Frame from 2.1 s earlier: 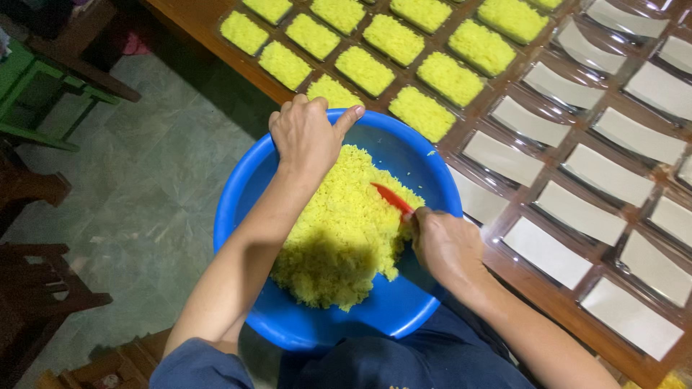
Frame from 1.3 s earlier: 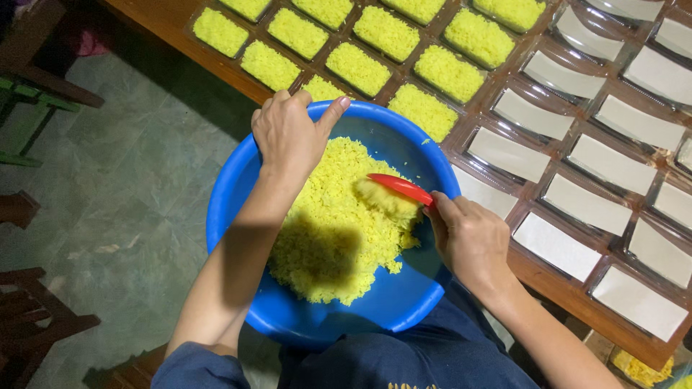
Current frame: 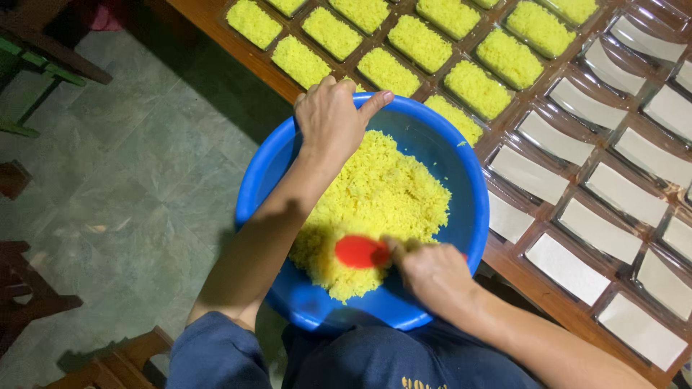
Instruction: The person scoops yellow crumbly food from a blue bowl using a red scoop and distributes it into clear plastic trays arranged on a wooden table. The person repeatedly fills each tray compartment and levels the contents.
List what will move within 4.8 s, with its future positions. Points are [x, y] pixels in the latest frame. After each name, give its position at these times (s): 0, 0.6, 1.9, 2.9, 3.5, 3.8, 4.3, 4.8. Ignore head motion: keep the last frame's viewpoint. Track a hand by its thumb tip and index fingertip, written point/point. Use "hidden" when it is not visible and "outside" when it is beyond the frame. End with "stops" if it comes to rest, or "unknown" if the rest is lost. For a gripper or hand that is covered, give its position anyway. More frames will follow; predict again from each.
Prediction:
red plastic scoop: [365, 252] [400, 200] [543, 203] [517, 218] [471, 183] [427, 199] [505, 208] [528, 203]
left hand: [390, 102]/[350, 103] [394, 99]/[353, 99] [376, 96]/[337, 104] [375, 96]/[335, 109] [397, 92]/[359, 94] [401, 94]/[358, 96] [389, 94]/[350, 96] [379, 92]/[339, 100]
right hand: [408, 261]/[386, 234] [411, 213]/[417, 209] [557, 220]/[562, 208] [544, 245]/[547, 231] [501, 226]/[502, 185] [434, 212]/[436, 209] [526, 226]/[513, 221] [536, 217]/[538, 216]

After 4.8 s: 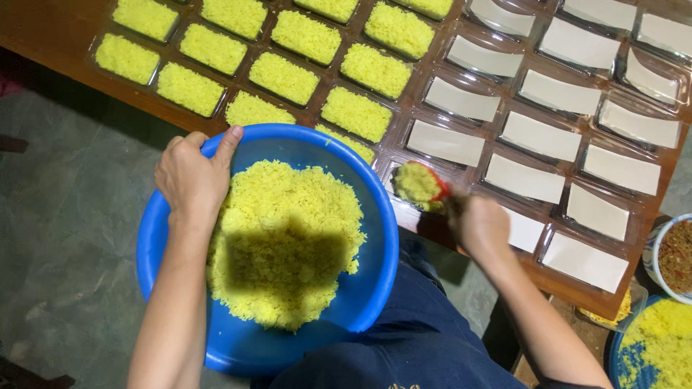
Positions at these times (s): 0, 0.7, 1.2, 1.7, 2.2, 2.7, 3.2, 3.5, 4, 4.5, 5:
red plastic scoop: [436, 186] [427, 184] [459, 194] [456, 178] [442, 168] [437, 166] [420, 180] [418, 183] [451, 197] [409, 184] [344, 210]
left hand: [240, 131]/[208, 147] [239, 133]/[207, 156] [238, 132]/[207, 149] [241, 132]/[210, 147] [240, 132]/[208, 153] [239, 132]/[207, 154] [235, 133]/[204, 153] [235, 133]/[204, 153] [234, 131]/[202, 152] [248, 129]/[220, 134] [258, 124]/[224, 134]
right hand: [444, 198]/[449, 195] [452, 206]/[449, 185] [484, 213]/[480, 199] [476, 204]/[479, 182] [463, 193]/[462, 168] [462, 190]/[455, 164] [445, 196]/[441, 181] [444, 201]/[438, 183] [476, 214]/[473, 199] [445, 214]/[438, 191] [367, 237]/[368, 227]

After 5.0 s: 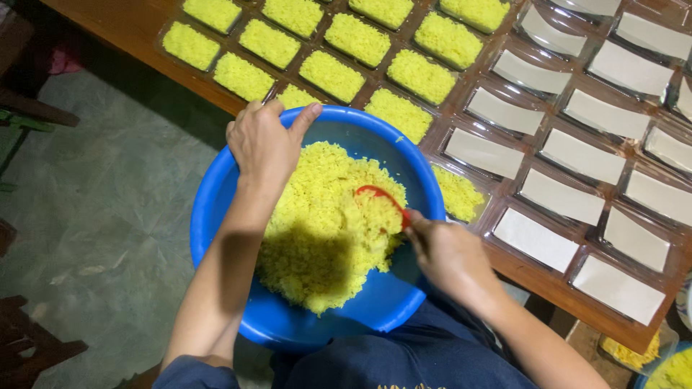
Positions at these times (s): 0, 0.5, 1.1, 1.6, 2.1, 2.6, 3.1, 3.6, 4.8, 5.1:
red plastic scoop: [389, 202] [446, 197] [464, 190] [477, 199] [481, 209] [480, 200] [494, 198] [501, 185] [455, 187] [453, 190]
left hand: [319, 109]/[283, 116] [309, 112]/[277, 122] [300, 111]/[265, 129] [299, 110]/[264, 130] [300, 112]/[265, 130] [301, 110]/[263, 129] [301, 109]/[264, 122] [300, 111]/[264, 128] [297, 110]/[261, 127] [298, 113]/[261, 134]
right hand: [411, 230]/[411, 221] [489, 224]/[477, 216] [505, 204]/[500, 181] [513, 219]/[514, 199] [510, 234]/[513, 213] [512, 219]/[509, 201] [527, 223]/[527, 199] [536, 211]/[536, 186] [487, 201]/[486, 186] [487, 204]/[485, 194]

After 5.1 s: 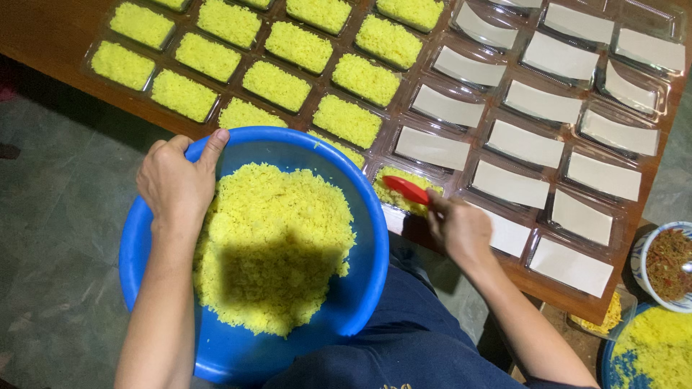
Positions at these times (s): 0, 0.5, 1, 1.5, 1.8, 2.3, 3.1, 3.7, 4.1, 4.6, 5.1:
red plastic scoop: [410, 190] [351, 187] [336, 213] [446, 174] [425, 179] [443, 169] [310, 209] [324, 197] stops
left hand: [227, 136]/[193, 161] [239, 133]/[207, 146] [239, 131]/[209, 144] [230, 130]/[201, 151] [227, 132]/[197, 152] [199, 145]/[172, 161] [201, 145]/[177, 167] [179, 156]/[160, 175] [186, 153]/[166, 170] [187, 153]/[165, 168] [204, 143]/[178, 158]
right hand: [435, 204]/[433, 194] [383, 214]/[376, 188] [357, 230]/[354, 218] [470, 194]/[464, 184] [453, 200]/[448, 176] [470, 187]/[470, 173] [352, 214]/[348, 181] [432, 198]/[439, 179] [431, 206]/[425, 180] [441, 225]/[431, 203] [487, 193]/[486, 180]

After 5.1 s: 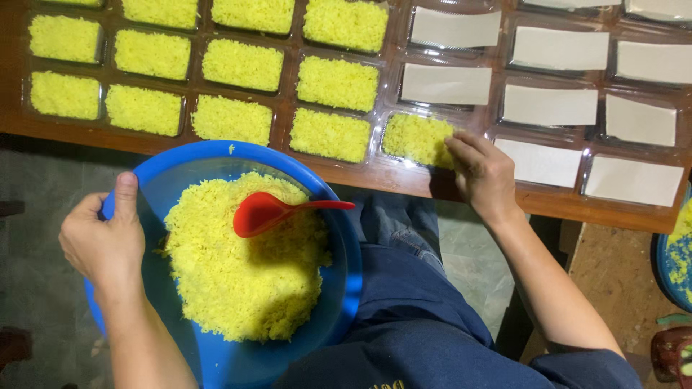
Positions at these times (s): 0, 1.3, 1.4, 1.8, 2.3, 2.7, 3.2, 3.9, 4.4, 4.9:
red plastic scoop: [272, 213] [272, 213] [267, 218] [302, 208] [289, 235] [267, 256] [337, 236] [410, 160] [411, 156] [381, 163]
left hand: [132, 185]/[118, 204] [141, 165]/[126, 183] [151, 162]/[134, 180] [158, 159]/[137, 183] [157, 162]/[134, 190] [154, 165]/[132, 188] [150, 163]/[130, 182] [136, 165]/[123, 191] stops
right hand: [455, 154]/[449, 140] [358, 198]/[358, 188] [307, 243]/[299, 214] [347, 232]/[339, 211] [313, 258]/[316, 244] [280, 279]/[289, 266] [382, 262]/[375, 243] [434, 184]/[440, 175] [428, 188]/[432, 167] [405, 192]/[401, 167]

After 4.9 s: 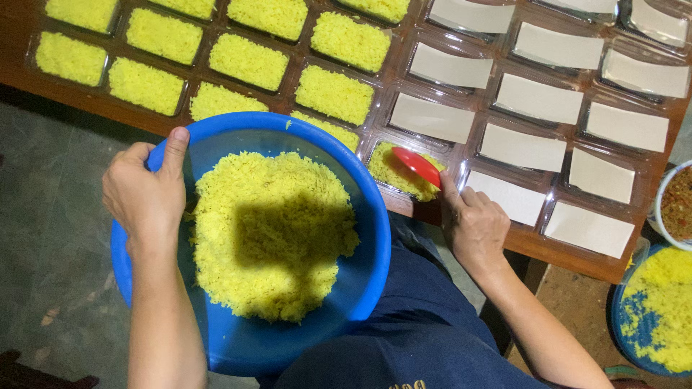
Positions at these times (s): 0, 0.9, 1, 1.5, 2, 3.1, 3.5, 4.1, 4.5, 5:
red plastic scoop: [421, 168] [451, 168] [452, 191] [442, 174] [453, 153] [416, 165] [409, 154] [409, 148] [405, 164] [407, 148]
left hand: [185, 130]/[161, 158] [179, 133]/[155, 162] [179, 134]/[156, 164] [177, 136]/[155, 163] [178, 136]/[156, 164] [173, 137]/[153, 168] [173, 138]/[150, 161] [167, 147]/[143, 164] [169, 146]/[147, 171] [169, 148]/[148, 174]
right hand: [442, 198]/[443, 173] [488, 195]/[480, 173] [486, 201]/[478, 190] [473, 193]/[474, 179] [483, 163]/[480, 151] [443, 183]/[444, 177] [438, 168]/[436, 169] [444, 160]/[438, 152] [436, 174]/[461, 185] [442, 160]/[439, 159]

